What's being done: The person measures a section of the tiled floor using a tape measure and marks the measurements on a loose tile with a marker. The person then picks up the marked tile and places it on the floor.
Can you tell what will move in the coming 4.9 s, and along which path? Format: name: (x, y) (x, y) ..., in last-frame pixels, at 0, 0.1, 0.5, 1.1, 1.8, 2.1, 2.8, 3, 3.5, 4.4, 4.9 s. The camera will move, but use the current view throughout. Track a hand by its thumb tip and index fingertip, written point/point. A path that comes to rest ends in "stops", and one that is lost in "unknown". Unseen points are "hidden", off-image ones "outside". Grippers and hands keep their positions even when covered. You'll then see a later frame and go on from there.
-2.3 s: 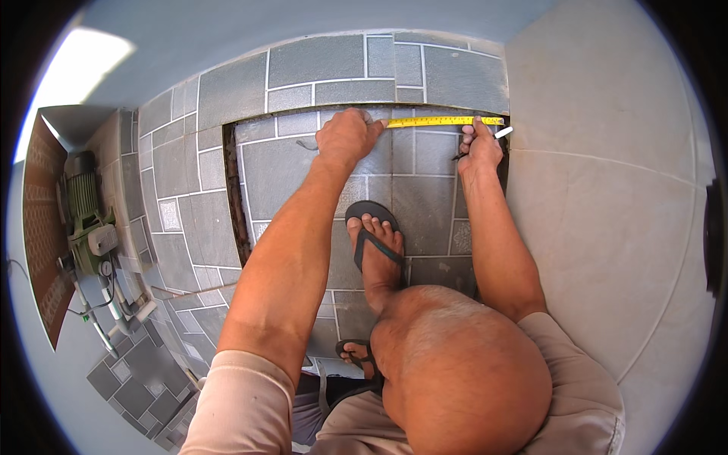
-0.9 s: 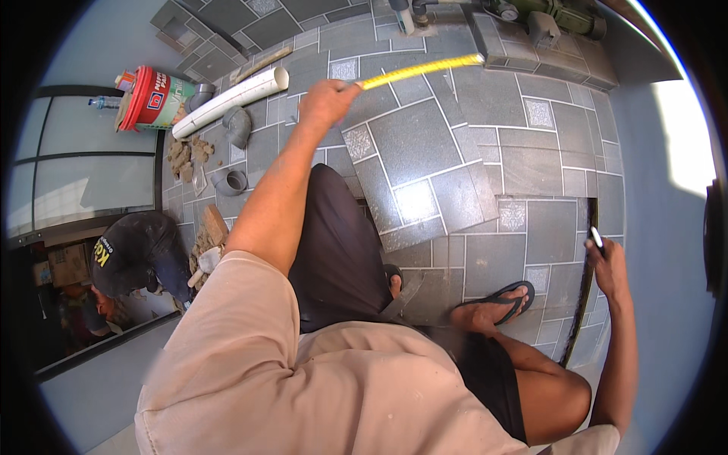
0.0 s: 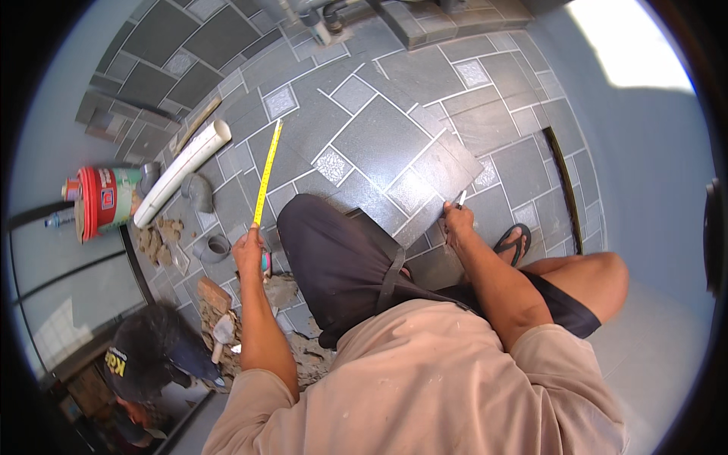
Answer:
yellow tape measure with teal case: (263, 199) (270, 190) (300, 175) (282, 154) (301, 137) (312, 136) (304, 155) (297, 158) (288, 158) (333, 125) (337, 132)
black marker with white cap: (460, 202) (476, 196) (508, 171) (520, 219) (510, 218) (498, 214) (507, 209) (513, 202) (656, 196) (657, 224) (666, 231)
loose grey patterned tile: (387, 154) (400, 149) (412, 137) stops
left hand: (254, 224)/(260, 240) (259, 218)/(266, 233) (276, 194)/(272, 212) (271, 177)/(274, 194) (282, 155)/(281, 173) (289, 157)/(285, 175) (285, 179)/(283, 197) (280, 183)/(279, 201) (274, 182)/(276, 198) (305, 146)/(298, 167) (312, 149)/(304, 169)
right hand: (444, 201)/(447, 208) (462, 192)/(463, 198) (493, 170)/(491, 175) (507, 219)/(506, 222) (499, 216)/(497, 220) (487, 211)/(486, 218) (496, 209)/(494, 214) (500, 203)/(499, 207) (643, 188)/(640, 185) (651, 208)/(645, 213) (659, 216)/(655, 218)

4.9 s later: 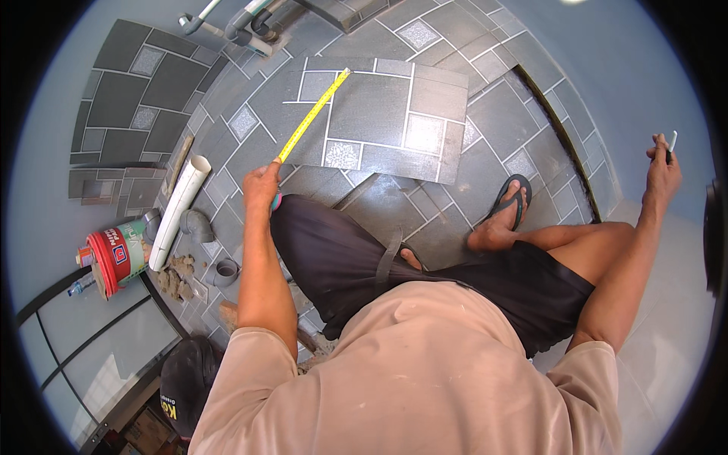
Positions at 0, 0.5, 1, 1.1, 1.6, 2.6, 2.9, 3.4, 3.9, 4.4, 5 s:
yellow tape measure with teal case: (296, 136) (280, 145) (285, 162) (291, 162) (294, 159) (303, 151) (304, 151) (292, 147) (272, 184) (284, 164) (295, 157)
black marker with white cap: (670, 149) (665, 132) (633, 103) (607, 104) (525, 194) (518, 188) (517, 190) (508, 182) (481, 157) (468, 167) (468, 132)
left hand: (277, 160)/(276, 180) (266, 170)/(266, 188) (267, 183)/(265, 199) (269, 179)/(264, 194) (271, 159)/(258, 167) (281, 148)/(269, 155) (281, 149)/(269, 157) (265, 158)/(259, 173) (255, 205)/(258, 217) (262, 184)/(263, 201) (270, 177)/(268, 196)
right hand: (658, 134)/(655, 136) (652, 119)/(648, 121) (619, 95)/(617, 102) (596, 100)/(599, 114) (517, 193)/(526, 200) (509, 188)/(519, 197) (508, 190)/(517, 199) (501, 184)/(509, 190) (469, 158)/(471, 169) (454, 172)/(456, 178) (448, 132)/(449, 137)

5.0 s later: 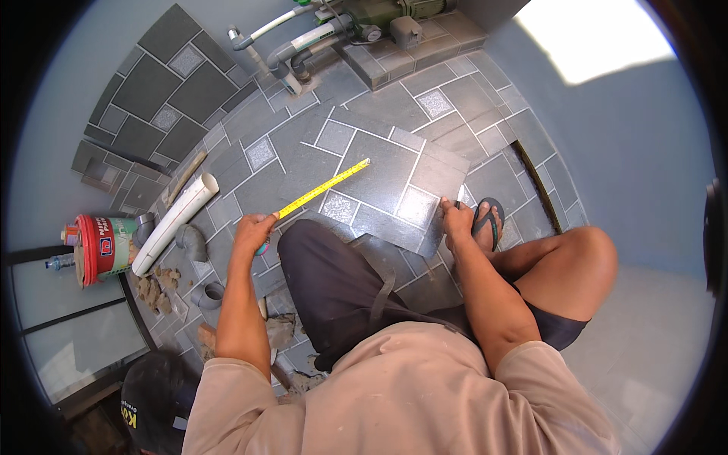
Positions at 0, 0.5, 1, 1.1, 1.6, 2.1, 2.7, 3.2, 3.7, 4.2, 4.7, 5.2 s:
yellow tape measure with teal case: (301, 201) (322, 159) (326, 131) (327, 131) (329, 130) (326, 131) (325, 134) (324, 131) (326, 126) (321, 118) (400, 155) (500, 236)
black marker with white cap: (460, 200) (445, 193) (438, 188) (436, 186) (430, 186) (429, 169) (403, 161) (403, 159) (403, 160) (454, 158) (625, 196) (560, 254)
left hand: (276, 216)/(269, 233) (297, 159)/(281, 166) (306, 126)/(292, 130) (308, 126)/(294, 129) (308, 124)/(295, 126) (305, 124)/(292, 126) (302, 124)/(290, 125) (304, 121)/(293, 125) (306, 119)/(295, 125) (296, 117)/(285, 126) (373, 168)/(369, 183) (482, 230)/(462, 231)
right hand: (443, 198)/(442, 203) (430, 191)/(427, 192) (423, 188)/(421, 188) (421, 189)/(419, 188) (415, 189)/(412, 189) (434, 150)/(418, 171) (392, 154)/(394, 156) (392, 153)/(395, 155) (392, 153)/(394, 156) (444, 142)/(439, 147) (605, 177)/(598, 190) (553, 240)/(549, 243)

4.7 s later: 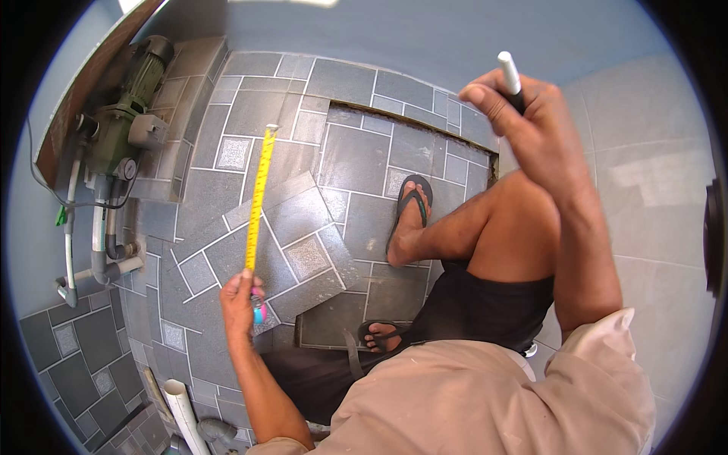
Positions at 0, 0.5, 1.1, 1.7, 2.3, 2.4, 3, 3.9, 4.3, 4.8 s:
yellow tape measure with teal case: (254, 233) (403, 206) (396, 218) (336, 195) (330, 192) (330, 191) (328, 188) (270, 257) (259, 248) (255, 247)
black marker with white cap: (514, 89) (471, 157) (419, 173) (337, 147) (327, 152) (326, 152) (326, 150) (258, 204) stops
left hand: (247, 271)/(258, 282) (381, 222)/(366, 237) (393, 221)/(388, 225) (336, 198)/(346, 201) (328, 193)/(340, 200) (328, 192)/(340, 200) (327, 188)/(343, 201) (273, 263)/(276, 264) (261, 258)/(265, 263) (258, 258)/(260, 264)
right hand: (470, 89)/(471, 104) (454, 152)/(452, 157) (405, 187)/(406, 189) (328, 168)/(328, 164) (321, 171)/(323, 169) (321, 171)/(323, 169) (321, 170)/(322, 167) (261, 227)/(259, 224) (251, 223)/(251, 218) (250, 221)/(250, 218)

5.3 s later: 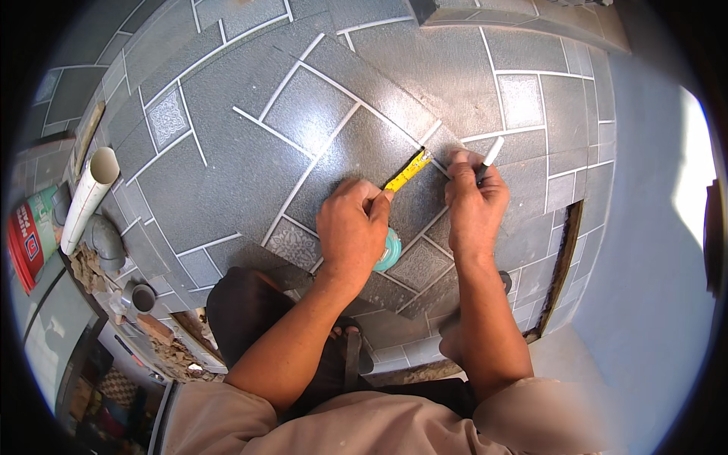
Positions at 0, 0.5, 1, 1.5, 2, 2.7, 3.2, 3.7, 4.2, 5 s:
yellow tape measure with teal case: (398, 182) (399, 182) (397, 183) (398, 183) (403, 190) (404, 191) (379, 184) (529, 301) (500, 308) (552, 333)
black marker with white cap: (487, 162) (485, 196) (453, 140) (441, 136) (441, 135) (438, 136) (530, 243) (554, 306) (515, 327) (532, 336)
left hand: (386, 197)/(377, 206) (386, 197)/(377, 207) (384, 193)/(378, 203) (388, 196)/(380, 204) (392, 198)/(383, 205) (393, 201)/(385, 207) (372, 190)/(365, 196) (522, 311)/(512, 303) (503, 321)/(500, 306) (554, 329)/(550, 325)
right hand: (461, 156)/(450, 158) (467, 179)/(463, 176) (427, 158)/(423, 152) (422, 163)/(417, 155) (421, 159)/(416, 151) (418, 160)/(412, 153) (530, 254)/(525, 241) (545, 301)/(538, 306) (518, 315)/(517, 315) (540, 331)/(533, 326)

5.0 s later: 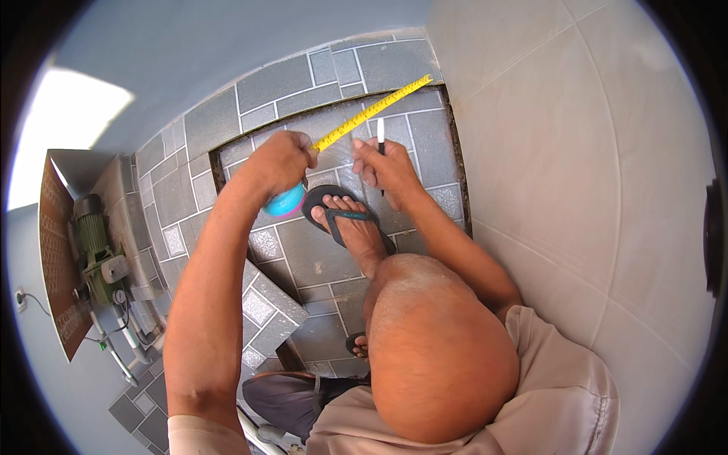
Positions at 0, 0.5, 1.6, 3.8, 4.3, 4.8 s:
yellow tape measure with teal case: (339, 133) (263, 199) (317, 91) (474, 40) stops
black marker with white cap: (381, 143) (303, 196) (330, 31) (488, 10) (498, 3) (490, 3)
left hand: (309, 154)/(306, 162) (276, 200)/(288, 200) (229, 315)/(230, 307) unknown
right hand: (358, 142)/(358, 151) (292, 218)/(285, 200) (351, 52)/(364, 37) (497, 16)/(492, 4) (507, 12)/outside (498, 9)/outside

